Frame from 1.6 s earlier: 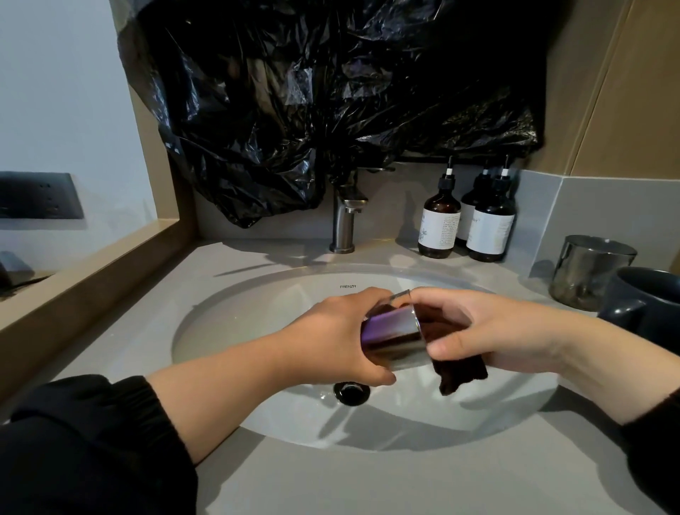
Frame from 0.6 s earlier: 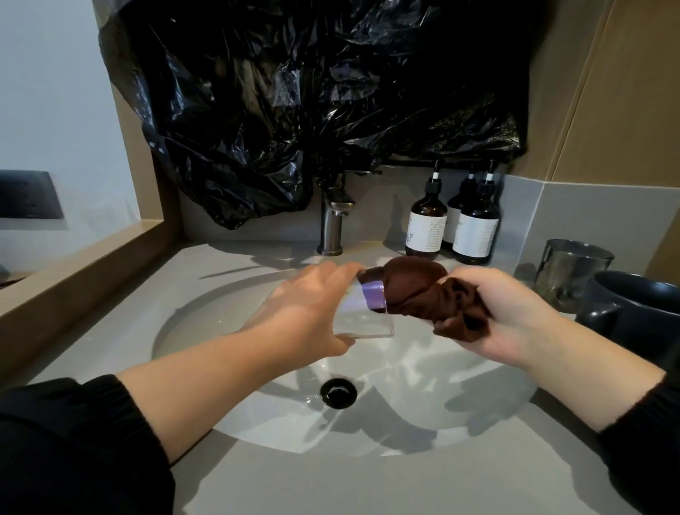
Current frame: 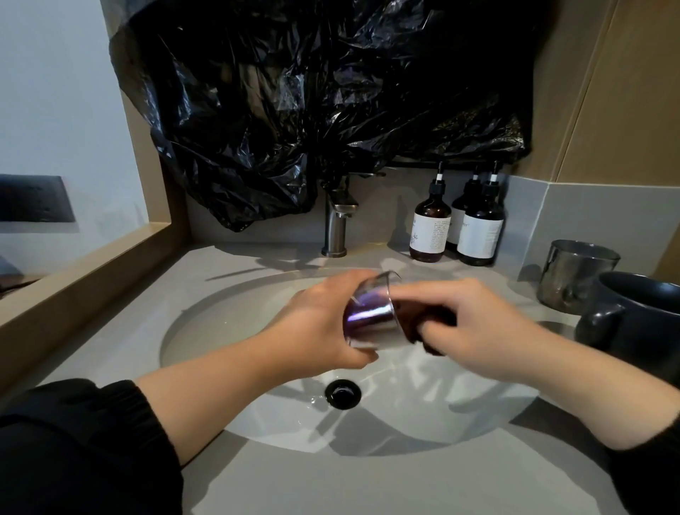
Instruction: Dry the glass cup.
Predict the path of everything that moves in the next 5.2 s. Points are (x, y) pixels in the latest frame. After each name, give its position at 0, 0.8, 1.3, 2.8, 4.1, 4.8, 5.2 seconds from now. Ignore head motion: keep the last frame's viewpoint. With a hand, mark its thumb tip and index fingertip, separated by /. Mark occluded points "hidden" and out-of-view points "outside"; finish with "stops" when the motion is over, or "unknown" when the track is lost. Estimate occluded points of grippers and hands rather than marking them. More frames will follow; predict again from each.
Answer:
clear glass cup: (372, 314) (371, 336) (367, 326) (566, 245) (502, 237) (508, 256) (512, 254)
brown cloth: (423, 323) (414, 350) (427, 336) outside hidden hidden hidden
smoky gray glass tumbler: (576, 276) (576, 276) (576, 276) (576, 276) (576, 276) (553, 267) (554, 266)
left hand: (378, 355)/(383, 273) (372, 371)/(385, 301) (369, 367)/(371, 288) (585, 258)/(514, 230) (520, 254)/(476, 235) (522, 282)/(491, 258) (516, 264)/(499, 259)
right hand: (427, 320)/(368, 304) (412, 337)/(359, 329) (416, 325)/(386, 310) outside (559, 249)/(565, 226) (543, 259)/(549, 235) (551, 254)/(561, 234)

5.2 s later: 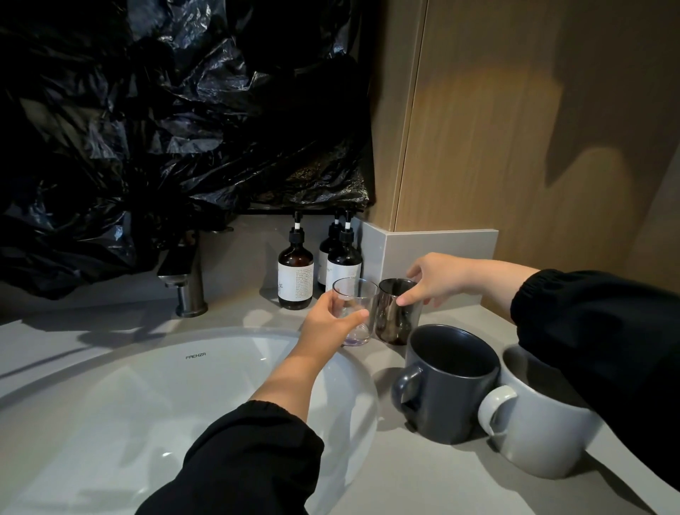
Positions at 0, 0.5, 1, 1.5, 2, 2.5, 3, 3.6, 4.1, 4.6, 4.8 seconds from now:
clear glass cup: (354, 309) (356, 312) (370, 318) stops
smoky gray glass tumbler: (397, 311) (401, 312) (433, 314) stops
dark gray mug: (447, 382) (447, 382) (447, 382) (447, 382) (444, 381) (416, 363) (435, 360) (442, 350) (431, 351) (428, 353) (432, 357)
white mug: (544, 414) (544, 414) (544, 414) (544, 414) (528, 389) (518, 378) (506, 325) (488, 309) (461, 304) (490, 312) (490, 312)
left hand: (366, 312)/(353, 307) (368, 314)/(355, 303) (381, 292)/(380, 276) (455, 378)/(437, 303) (465, 375)/(432, 297) (442, 354)/(393, 294) (457, 351)/(416, 292) (465, 343)/(421, 289) (454, 345)/(410, 290) (391, 319)/(402, 319) (395, 337)/(402, 321)
right hand: (393, 301)/(406, 275) (398, 301)/(409, 275) (427, 298)/(436, 284) (530, 367)/(518, 315) (532, 387)/(510, 316) (492, 362)/(504, 315) (496, 319)/(505, 279) (479, 302)/(482, 264) (450, 300)/(454, 263) (457, 266)/(456, 265) (420, 315)/(449, 328)

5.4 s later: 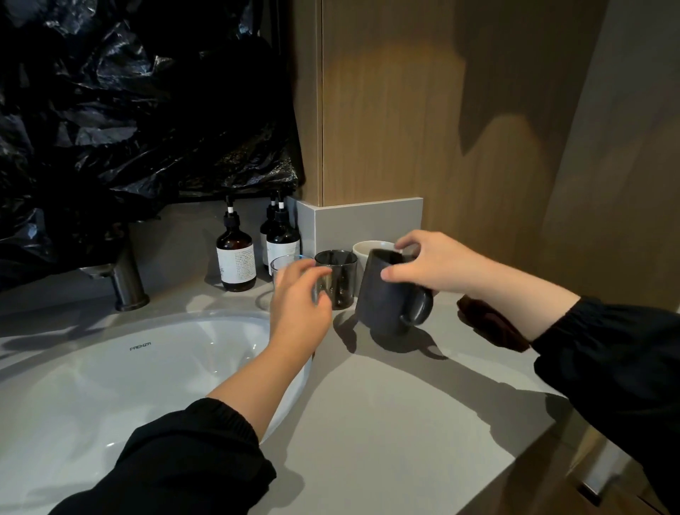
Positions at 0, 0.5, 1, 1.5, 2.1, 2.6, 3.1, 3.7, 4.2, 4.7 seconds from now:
smoky gray glass tumbler: (337, 278) (337, 278) (337, 278) (337, 278) (337, 278) (337, 278) (337, 278) (337, 278) (337, 278) (321, 272)
dark gray mug: (390, 293) (437, 229) (418, 264) (414, 261) (418, 269) (418, 269) (416, 261) (415, 261) (416, 250) (416, 250)
white mug: (370, 258) (370, 258) (370, 258) (370, 258) (371, 267) (375, 267) stops
left hand: (319, 290)/(328, 267) (324, 282)/(276, 251) (307, 291)/(273, 272) (306, 290)/(276, 270) (306, 290)/(274, 268) (312, 292)/(290, 270) (313, 292)/(291, 270) (313, 292)/(281, 269) (309, 298)/(289, 271) (310, 298)/(287, 273)
right hand: (378, 269)/(389, 245) (423, 218)/(449, 193) (406, 255)/(414, 229) (407, 254)/(412, 226) (364, 257)/(371, 233) (364, 256)/(376, 230) (406, 222)/(420, 229) (410, 249)/(426, 228) (351, 258)/(358, 224) (328, 277)/(329, 239)

